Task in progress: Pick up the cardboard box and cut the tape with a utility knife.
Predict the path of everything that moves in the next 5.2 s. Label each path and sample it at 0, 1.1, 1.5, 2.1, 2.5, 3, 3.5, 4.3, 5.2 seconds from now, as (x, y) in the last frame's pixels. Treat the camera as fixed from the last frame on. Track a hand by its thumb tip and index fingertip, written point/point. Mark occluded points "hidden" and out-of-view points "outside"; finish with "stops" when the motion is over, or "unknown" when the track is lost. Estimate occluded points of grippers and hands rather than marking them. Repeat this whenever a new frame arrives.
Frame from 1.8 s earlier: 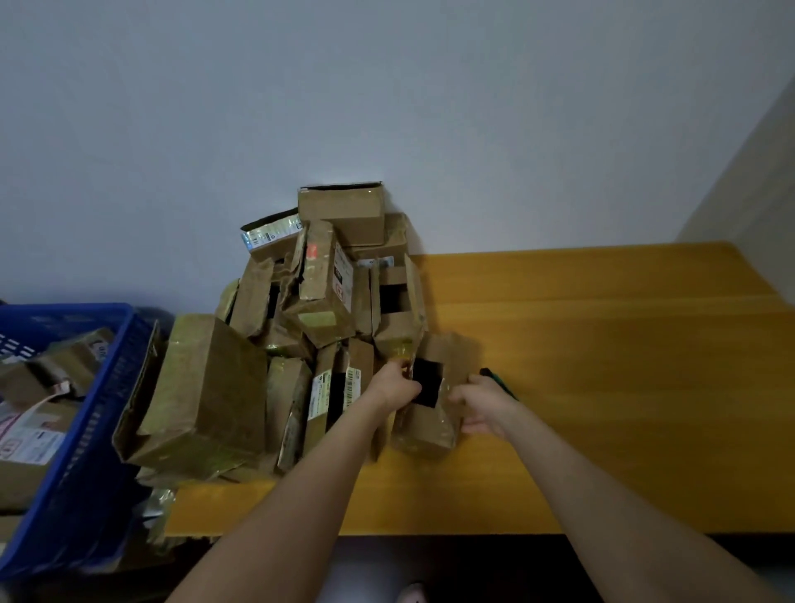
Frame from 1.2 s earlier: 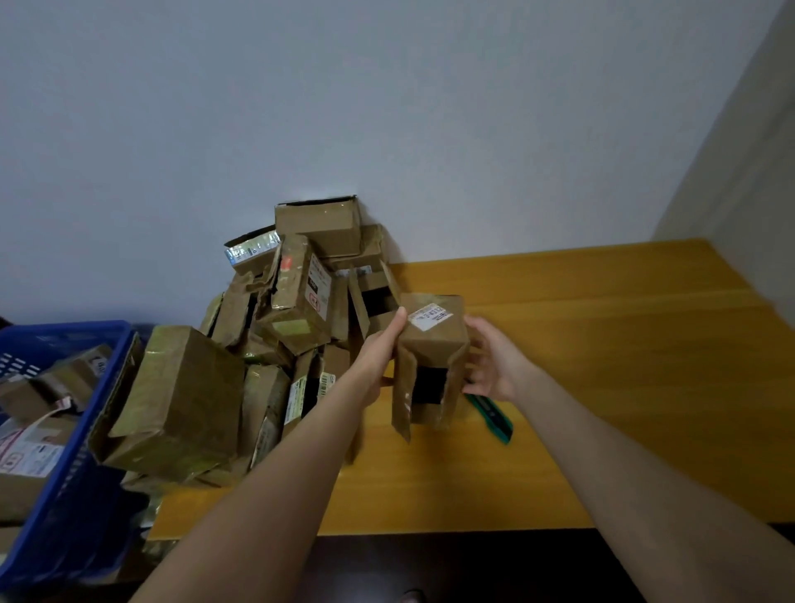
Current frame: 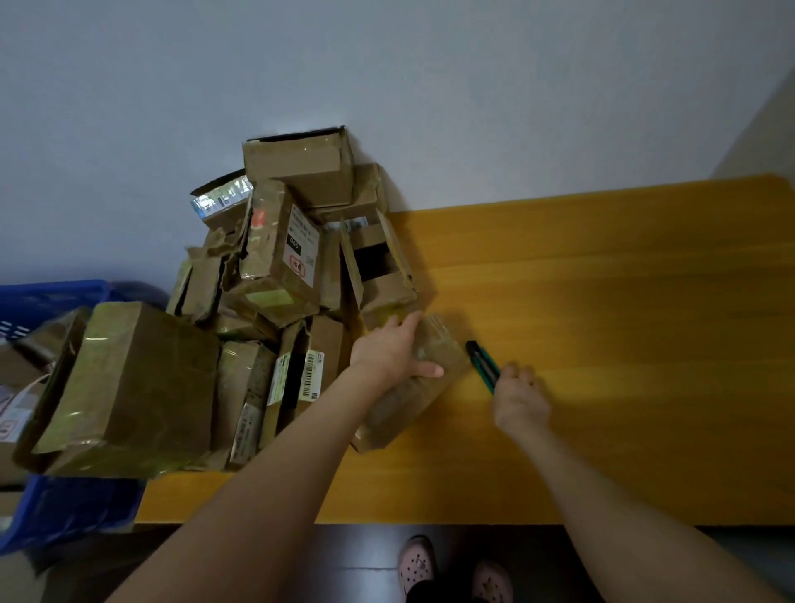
small cardboard box with white label: (407, 383) (441, 398) (440, 394) (431, 381) (432, 362) (431, 365) (432, 365) (431, 368) (423, 380)
green utility knife: (488, 373) (548, 352) (544, 354) (532, 348) (526, 360) (535, 376) (534, 392) (558, 422) (481, 380)
left hand: (441, 370)/(419, 310) (449, 438)/(463, 345) (447, 436)/(442, 344) (436, 417)/(427, 328) (437, 400)/(425, 313) (427, 401)/(427, 318) (426, 401)/(428, 317) (438, 401)/(420, 316) (454, 424)/(406, 331)
right hand: (502, 398)/(515, 366) (539, 363)/(528, 340) (544, 333)/(530, 360) (527, 338)/(517, 344) (512, 358)/(513, 348) (528, 380)/(533, 355) (533, 391)/(528, 360) (538, 401)/(547, 409) (472, 363)/(479, 362)

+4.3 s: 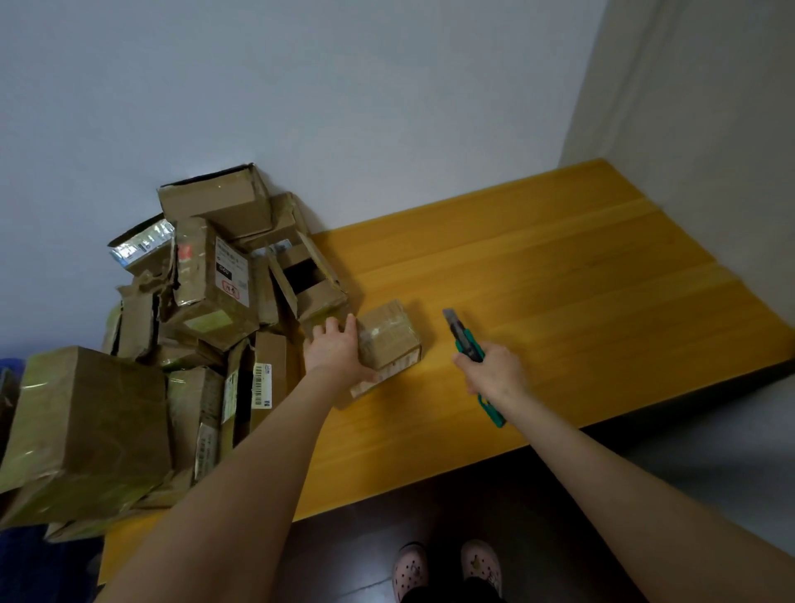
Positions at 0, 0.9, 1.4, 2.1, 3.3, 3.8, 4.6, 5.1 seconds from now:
small cardboard box with white label: (368, 351) (363, 362) (375, 364) (384, 365) stops
green utility knife: (475, 366) (410, 350) (411, 336) (404, 351) (400, 339) (401, 343) (395, 342) (404, 336)
left hand: (379, 376)/(350, 310) (395, 391)/(341, 325) (361, 395)/(334, 327) stops
right hand: (456, 352)/(465, 359) (400, 337)/(406, 336) (402, 334)/(398, 324) (400, 350)/(398, 331) (402, 328)/(381, 320) (406, 338)/(396, 329) (401, 336)/(375, 329) (408, 328)/(386, 323)

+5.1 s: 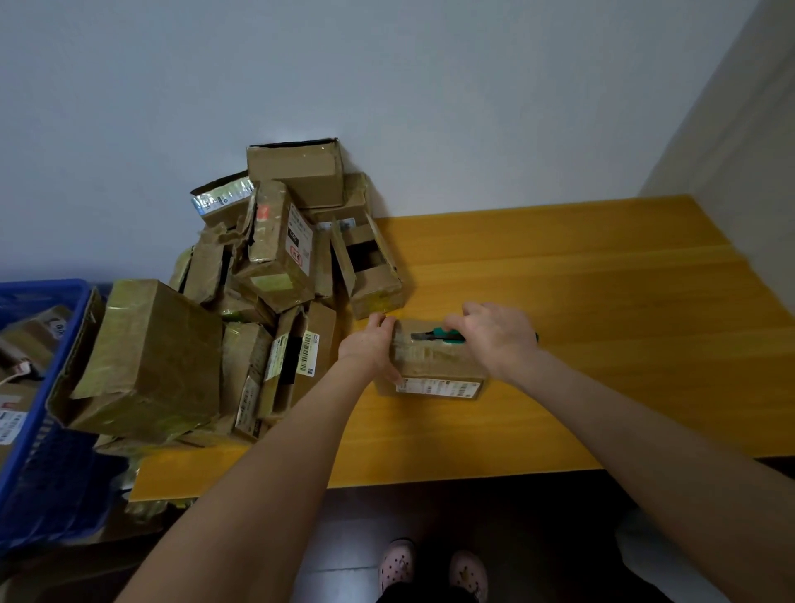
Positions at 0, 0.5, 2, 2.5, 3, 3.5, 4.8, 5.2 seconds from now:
small cardboard box with white label: (431, 358) (432, 360) (431, 360) (433, 359) (435, 359) (426, 362) (415, 361) (413, 360)
green utility knife: (460, 336) (466, 339) (452, 342) (480, 344) (521, 325) (474, 340) (545, 400) (551, 418)
left hand: (397, 382)/(390, 315) (397, 383)/(390, 315) (397, 384)/(389, 317) (397, 383)/(389, 314) (396, 382)/(391, 316) (412, 343)/(386, 349) (414, 389)/(414, 319) (415, 388)/(414, 318)
right hand: (466, 329)/(443, 319) (473, 329)/(449, 319) (461, 335)/(442, 328) (490, 336)/(465, 331) (510, 329)/(511, 312) (465, 337)/(464, 341) (493, 379)/(491, 357) (496, 397)/(493, 371)

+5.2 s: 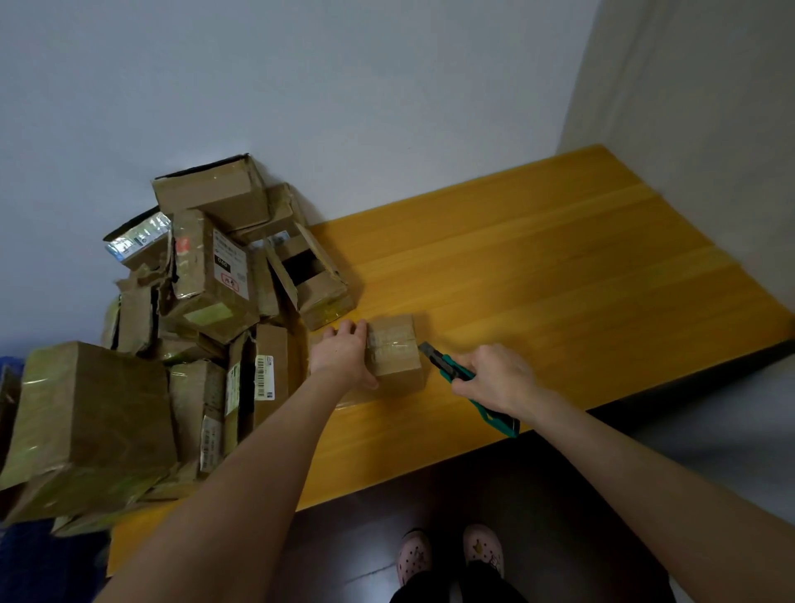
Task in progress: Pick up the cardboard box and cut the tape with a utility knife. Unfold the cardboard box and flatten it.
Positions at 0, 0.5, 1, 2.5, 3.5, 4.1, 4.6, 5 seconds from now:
small cardboard box with white label: (370, 358) (377, 357) (383, 367) (383, 368) (387, 329) (359, 325) (347, 292) (354, 291)
green utility knife: (471, 389) (449, 347) (444, 364) stops
left hand: (377, 385)/(362, 318) (395, 365)/(347, 326) (394, 362)/(348, 313) (356, 350)/(356, 350) (358, 313)/(354, 337) (326, 299)/(273, 259) (309, 301)/(257, 286) (272, 324)/(290, 299)
right hand: (453, 376)/(446, 351) (447, 354)/(455, 337) (392, 339)/(412, 342) (370, 353)/(420, 342) (411, 329)/(438, 257) (412, 287)/(412, 308) (406, 270)/(409, 298) (421, 280)/(421, 276)

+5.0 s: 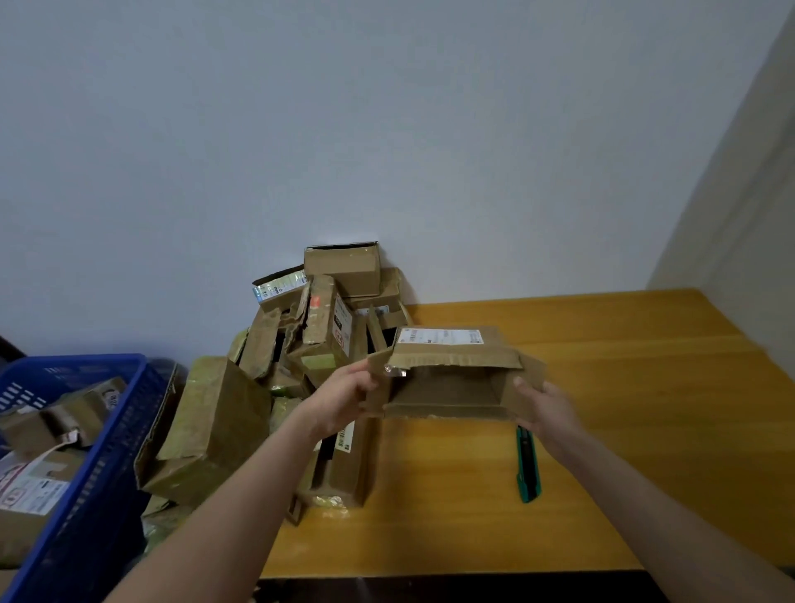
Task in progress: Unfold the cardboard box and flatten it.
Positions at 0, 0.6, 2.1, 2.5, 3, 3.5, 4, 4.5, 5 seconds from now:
small cardboard box with white label: (452, 373) (429, 381) (441, 385) (473, 378) (464, 387) (464, 439) (469, 436) (494, 445) (471, 443)
left hand: (380, 384)/(398, 366) (391, 382)/(380, 354) (417, 380)/(378, 365) (408, 382)/(411, 361) (405, 392)/(393, 398) (412, 410)/(385, 382) (413, 415)/(387, 385) (438, 422)/(415, 394) (458, 442)/(451, 412)
right hand: (512, 378)/(512, 374) (506, 379)/(483, 376) (498, 374)/(487, 363) (523, 379)/(527, 359) (546, 380)/(527, 364) (490, 444)/(498, 426) (485, 451)/(494, 424) (482, 462)/(489, 432) (463, 442)/(468, 411)

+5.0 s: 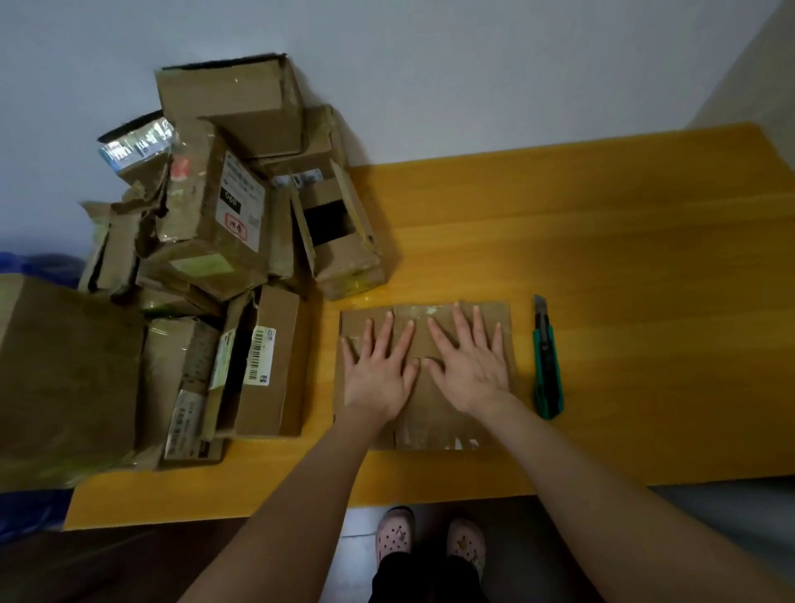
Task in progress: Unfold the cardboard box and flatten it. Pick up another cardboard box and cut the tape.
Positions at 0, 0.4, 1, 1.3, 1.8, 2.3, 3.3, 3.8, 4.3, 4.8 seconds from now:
small cardboard box with white label: (426, 375) (425, 383) (423, 380) (425, 380) (454, 306) (602, 231) (713, 189) (694, 186) stops
small open cardboard box: (335, 231) (335, 231) (335, 231) (335, 231) (335, 231) (335, 231) (335, 231) (335, 231) (337, 224) (400, 269)
left hand: (417, 355)/(409, 318) (419, 363)/(405, 324) (414, 363)/(403, 327) (386, 371)/(348, 336) (392, 259)/(379, 257) (573, 200)/(552, 197) (642, 203)/(634, 167) (454, 243)/(454, 200) (328, 240)/(295, 218) (380, 241)/(361, 254)
right hand: (424, 355)/(432, 314) (420, 360)/(432, 319) (421, 360)/(431, 324) (445, 375)/(451, 331) (477, 346)/(517, 299) (692, 231)/(753, 226) (670, 212)/(694, 167) (481, 235)/(500, 186) (348, 268)/(378, 219) (381, 290)/(378, 297)

